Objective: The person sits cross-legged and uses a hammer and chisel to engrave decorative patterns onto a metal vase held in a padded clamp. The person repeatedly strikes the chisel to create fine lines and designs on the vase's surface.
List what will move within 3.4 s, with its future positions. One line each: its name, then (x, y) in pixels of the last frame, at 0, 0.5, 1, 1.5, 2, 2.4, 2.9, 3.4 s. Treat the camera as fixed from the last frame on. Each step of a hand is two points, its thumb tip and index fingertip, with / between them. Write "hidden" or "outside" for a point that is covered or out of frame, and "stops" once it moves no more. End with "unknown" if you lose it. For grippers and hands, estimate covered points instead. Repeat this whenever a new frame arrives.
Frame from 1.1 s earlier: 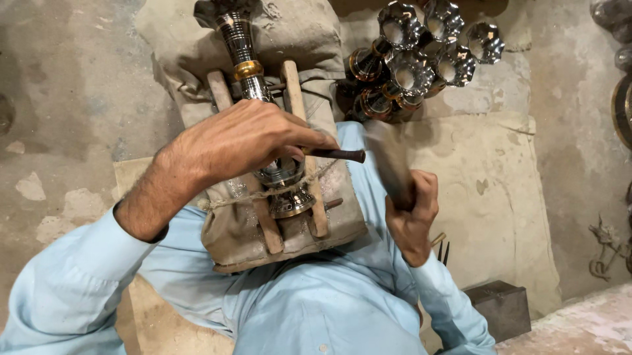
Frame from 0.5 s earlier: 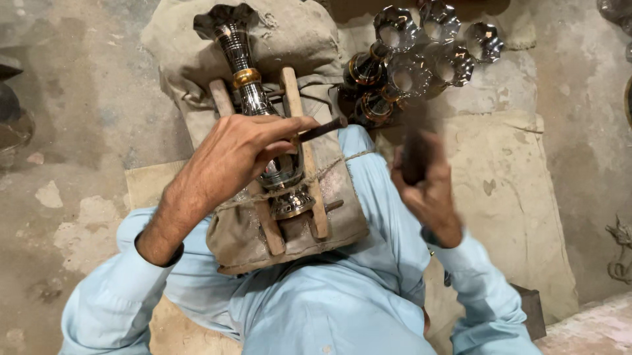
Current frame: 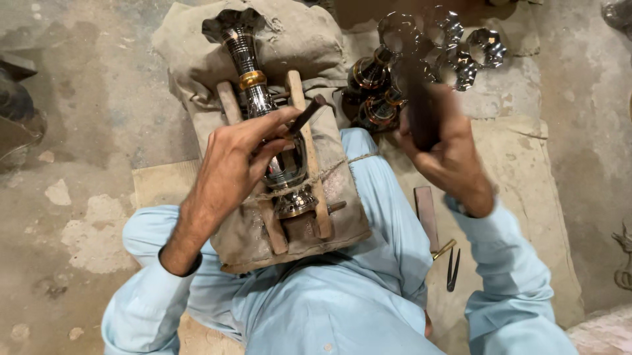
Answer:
dark metal chisel: (301, 120) (241, 123) (239, 132) (257, 122) (273, 124) (290, 123) (308, 128) (317, 148)
wooden mallet stick: (420, 99) (354, 100) (263, 40) (337, 38) (358, 54) (352, 92) (371, 118) (411, 159)
left hand: (286, 145)/(293, 109) (268, 142)/(232, 116) (265, 146)/(232, 122) (275, 145)/(248, 116) (282, 149)/(264, 111) (284, 150)/(283, 110) (289, 152)/(301, 114) (290, 165)/(320, 138)
right hand: (394, 134)/(397, 97) (388, 116)/(366, 76) (367, 56)/(310, 7) (378, 63)/(341, 25) (395, 90)/(368, 38) (403, 108)/(386, 63) (410, 156)/(408, 104) (405, 178)/(410, 175)

